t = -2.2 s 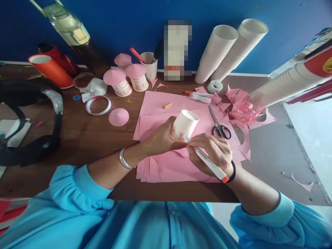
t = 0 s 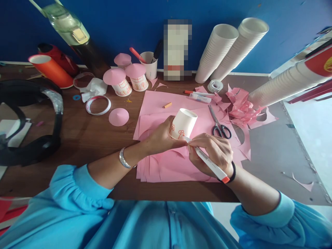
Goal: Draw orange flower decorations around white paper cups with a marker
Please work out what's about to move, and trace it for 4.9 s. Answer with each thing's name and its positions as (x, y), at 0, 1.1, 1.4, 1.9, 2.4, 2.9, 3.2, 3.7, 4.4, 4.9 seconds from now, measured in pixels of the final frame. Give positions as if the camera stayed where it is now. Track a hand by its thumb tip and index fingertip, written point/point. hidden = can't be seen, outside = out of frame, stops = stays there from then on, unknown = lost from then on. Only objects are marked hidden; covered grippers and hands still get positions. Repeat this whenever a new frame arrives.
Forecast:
white marker with orange end: (207, 160) (219, 155) (214, 154) (211, 160) stops
left hand: (190, 144)/(180, 123) (189, 140)/(183, 119) (188, 142)/(184, 124) (191, 143)/(185, 123) (191, 146)/(183, 124) (192, 146)/(184, 123) (191, 145)/(184, 124) (193, 146)/(184, 127) (192, 147)/(186, 129) (192, 146)/(187, 129)
right hand: (192, 143)/(189, 149) (199, 138)/(198, 138) (195, 139)/(194, 139) (194, 144)/(192, 147) (192, 143)/(190, 146) (192, 141)/(191, 144) (194, 142)/(191, 146) (194, 143)/(191, 146) (191, 143)/(189, 147) (192, 142)/(191, 145)

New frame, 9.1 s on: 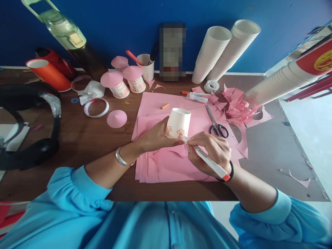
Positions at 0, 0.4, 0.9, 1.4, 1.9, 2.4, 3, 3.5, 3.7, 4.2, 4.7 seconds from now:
white paper cup with orange flowers: (178, 124) (179, 124) (179, 124) (179, 124) (178, 124) (178, 123) (176, 123) (179, 120) (180, 122) (180, 123) (166, 110)
white marker with orange end: (207, 159) (211, 161) (207, 160) (207, 159) (208, 158) (215, 142) (202, 129) (205, 122) (206, 124) (204, 122) (190, 130)
left hand: (190, 146)/(182, 128) (188, 144)/(181, 125) (189, 146)/(181, 127) (188, 146)/(182, 126) (190, 146)/(182, 128) (189, 143)/(181, 124) (181, 143)/(184, 127) (184, 141)/(178, 116) (188, 144)/(179, 117) (186, 144)/(182, 118) (171, 128)/(170, 112)
right hand: (191, 141)/(189, 146) (192, 144)/(191, 148) (190, 143)/(188, 147) (190, 142)/(188, 146) (191, 142)/(189, 145) (200, 136)/(197, 127) (182, 139)/(192, 116) (179, 134)/(197, 110) (179, 137)/(198, 111) (179, 137)/(196, 110) (181, 133)/(180, 126)

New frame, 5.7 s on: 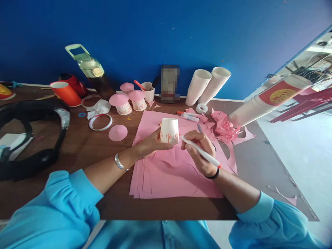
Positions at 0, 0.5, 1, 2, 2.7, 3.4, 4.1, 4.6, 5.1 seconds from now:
white marker with orange end: (201, 152) (197, 162) stops
right hand: (187, 145)/(186, 141) (182, 152)/(181, 152) (181, 152)/(180, 152) (180, 152)/(180, 152) (180, 151)/(179, 152) (180, 151)/(179, 151) (180, 151)/(179, 152) (180, 153)/(179, 153) (180, 153)/(181, 150)

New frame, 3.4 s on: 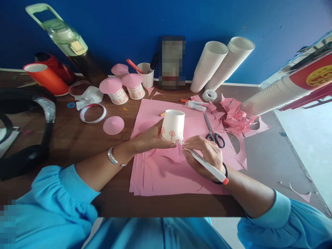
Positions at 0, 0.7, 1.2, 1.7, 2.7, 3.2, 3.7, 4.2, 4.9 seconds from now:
left hand: (179, 146)/(180, 123) (179, 147)/(180, 123) (178, 147)/(180, 124) (175, 145)/(183, 124) (174, 148)/(182, 130) (174, 148)/(181, 127) (171, 148)/(181, 125) (174, 144)/(181, 128) (176, 147)/(178, 131)

